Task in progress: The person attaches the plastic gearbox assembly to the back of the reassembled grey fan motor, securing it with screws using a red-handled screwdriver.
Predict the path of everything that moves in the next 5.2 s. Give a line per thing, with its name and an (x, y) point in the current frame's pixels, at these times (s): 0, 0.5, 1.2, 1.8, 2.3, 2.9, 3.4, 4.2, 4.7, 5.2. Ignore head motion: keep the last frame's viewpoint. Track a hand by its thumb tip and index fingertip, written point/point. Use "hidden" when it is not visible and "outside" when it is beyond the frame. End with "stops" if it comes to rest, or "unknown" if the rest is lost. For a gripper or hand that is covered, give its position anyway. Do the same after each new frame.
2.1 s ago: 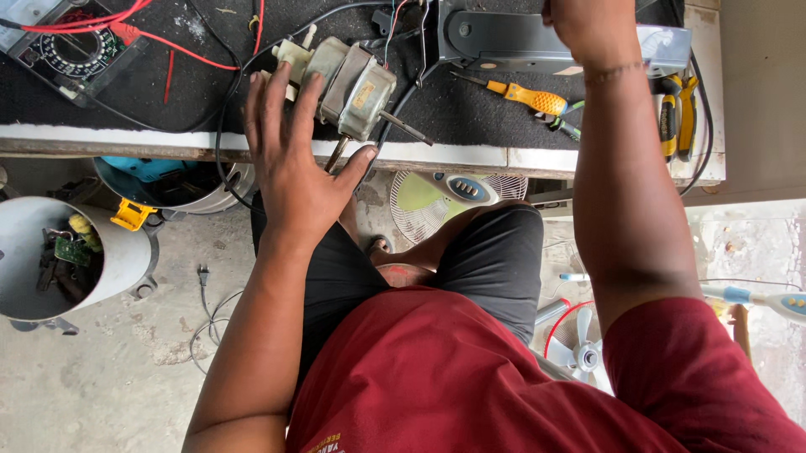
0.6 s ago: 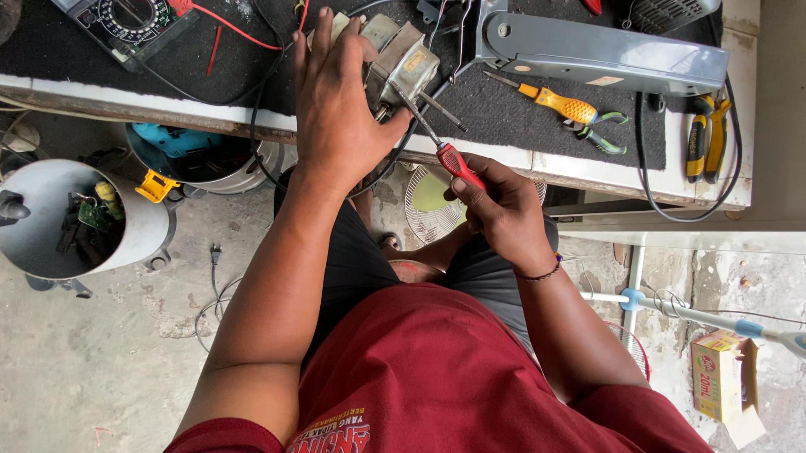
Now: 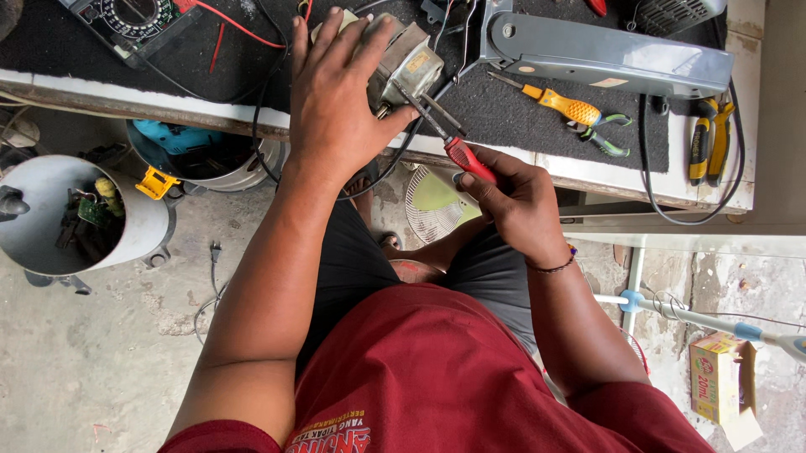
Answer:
red-handled screwdriver: (455, 147) (460, 138) (463, 135) (465, 134) (467, 135) (473, 129) (467, 135) stops
left hand: (415, 110)/(389, 15) (421, 112)/(396, 22) (359, 68)/(375, 41) (370, 62)/(380, 46) stops
right hand: (464, 178)/(456, 153) (481, 162)/(457, 150) (494, 157)/(499, 140) (497, 163)/(492, 154) (505, 153)/(501, 157) (505, 155)/(518, 145) (497, 159)/(495, 147) (487, 166)/(493, 149) (489, 162)/(492, 140) (496, 161)/(491, 145)

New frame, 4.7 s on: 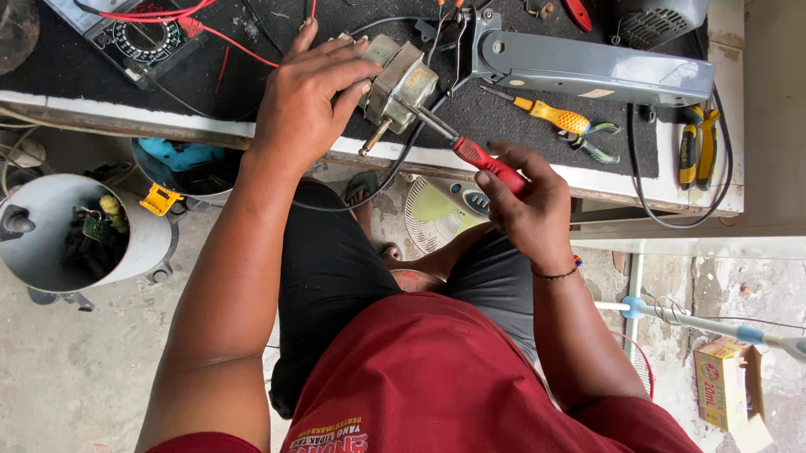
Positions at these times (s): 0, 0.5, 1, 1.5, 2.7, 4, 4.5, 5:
red-handled screwdriver: (462, 147) (460, 147) (459, 149) (458, 152) (458, 155) (409, 103) (466, 100) (447, 100)
left hand: (364, 82)/(378, 65) (363, 82)/(377, 67) (362, 80)/(378, 68) (358, 83)/(368, 76) (393, 97)/(399, 91) (377, 75)/(389, 53) (382, 94)/(396, 90) (388, 106)/(399, 102)
right hand: (483, 172)/(485, 151) (490, 171)/(485, 156) (484, 176)/(485, 153) (476, 181)/(480, 167) (486, 178)/(484, 169) (393, 110)/(410, 118) (429, 113)/(438, 113) (418, 115)/(429, 118)

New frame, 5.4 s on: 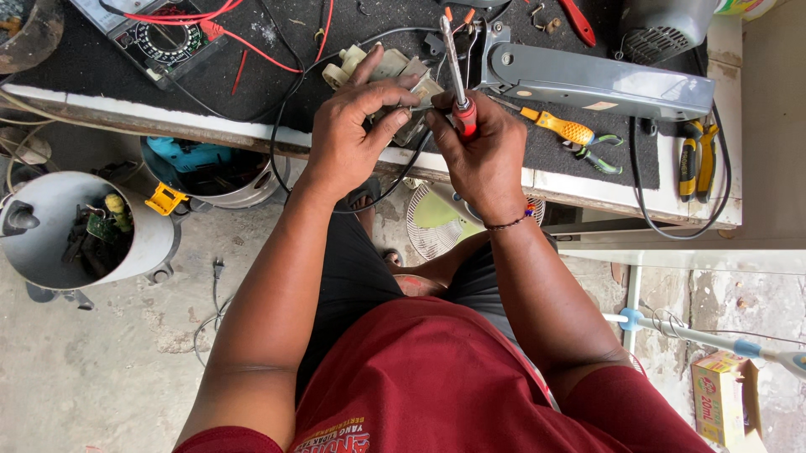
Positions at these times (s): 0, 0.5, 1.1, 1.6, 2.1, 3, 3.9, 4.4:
red-handled screwdriver: (463, 108) (460, 111) (477, 110) (473, 109) (499, 136) (536, 175) (487, 163) (487, 141)
long metal screw: (422, 109) (419, 110) (426, 111) (421, 110) (469, 73) (540, 18) stops
left hand: (406, 111)/(414, 105) (405, 106)/(417, 97) (412, 109)/(416, 80) (408, 106)/(413, 81) (404, 108)/(413, 66) (424, 136)/(394, 58) (395, 143)/(396, 73) (400, 148)/(416, 70)
right hand: (431, 117)/(439, 111) (428, 116)/(438, 140) (436, 114)/(433, 133) (433, 115)/(432, 130) unknown

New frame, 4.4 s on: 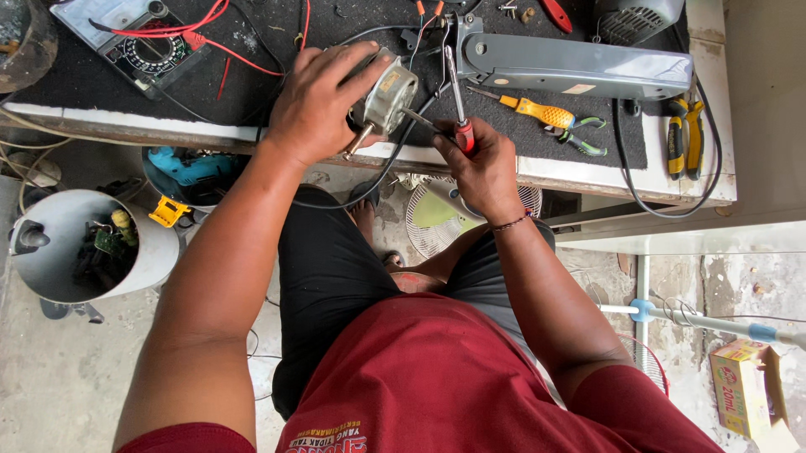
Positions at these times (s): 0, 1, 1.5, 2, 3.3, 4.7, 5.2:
grey fan motor with plastic gearbox: (375, 91) (385, 82) (379, 88) (385, 66) (385, 62) (424, 43) (429, 81)
red-handled screwdriver: (463, 128) (470, 116) (468, 125) (506, 133) (462, 128) hidden (489, 73)
left hand: (380, 141)/(387, 62) (388, 107)/(403, 18) (412, 141)/(369, 53) (407, 100)/(384, 30) (415, 93)/(387, 25) (399, 108)/(348, 13) (422, 124)/(423, 36)
right hand: (438, 140)/(440, 131) (443, 125)/(441, 125) (447, 138)/(450, 126) (502, 160)/(505, 126) (471, 154)/(479, 122) (437, 50)/(442, 38) (435, 136)/(480, 62)

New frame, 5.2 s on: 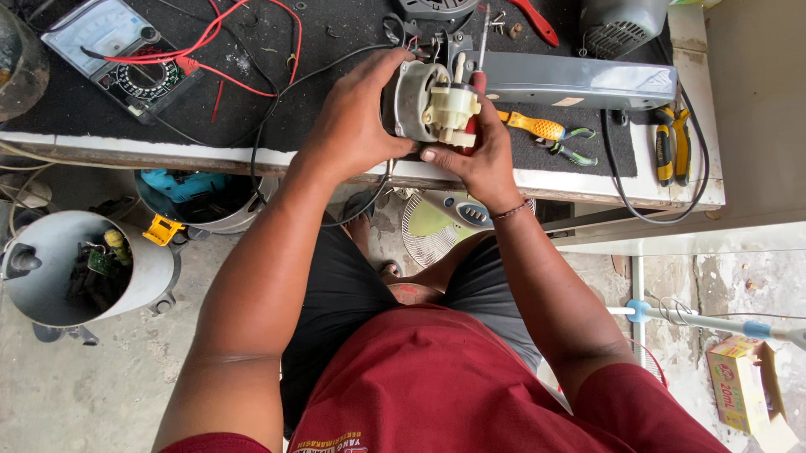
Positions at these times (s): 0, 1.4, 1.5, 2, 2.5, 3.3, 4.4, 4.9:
grey fan motor with plastic gearbox: (418, 101) (396, 113) (395, 112) (395, 113) (396, 116) (394, 114) stops
red-handled screwdriver: (476, 91) (461, 151) (460, 151) (462, 148) (463, 146) (464, 143) (476, 128) (479, 123)
left hand: (413, 143)/(411, 58) (423, 127)/(423, 81) (423, 128)/(423, 83) (422, 128)/(423, 87) (422, 170)/(420, 93) (396, 76)/(402, 48) (385, 69)/(390, 64) (384, 69)/(389, 64)
right hand: (426, 153)/(467, 79) (464, 182)/(471, 145) (465, 181)/(471, 144) (467, 176)/(473, 140) (467, 162)/(452, 144) (490, 161)/(486, 146) (506, 149)/(511, 135) (507, 146)/(515, 139)

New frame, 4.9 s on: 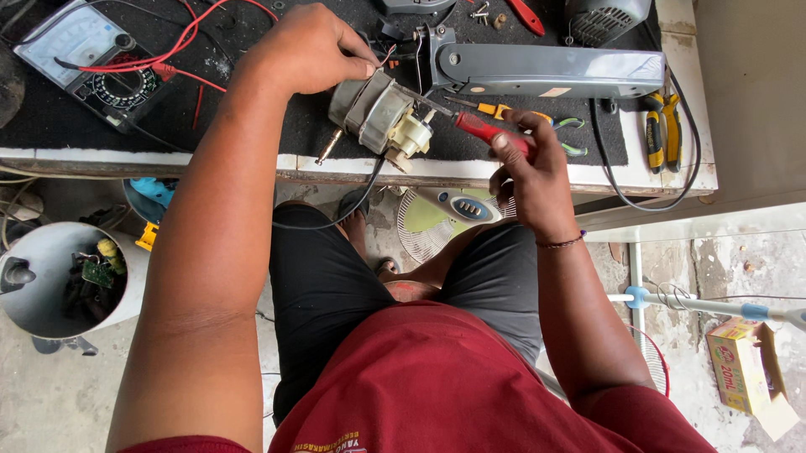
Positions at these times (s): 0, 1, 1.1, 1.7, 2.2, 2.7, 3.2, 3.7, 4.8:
red-handled screwdriver: (465, 121) (466, 118) (462, 118) (460, 119) (466, 114) (463, 118) (459, 121) (469, 121) (410, 60)
right hand: (494, 144)/(503, 136) (497, 136)/(508, 126) (503, 131)/(504, 129) (501, 132)/(498, 137) (495, 133)/(507, 131) (488, 135)/(495, 121) (483, 142)/(494, 117) (487, 144)/(495, 129) (404, 82)/(424, 86)

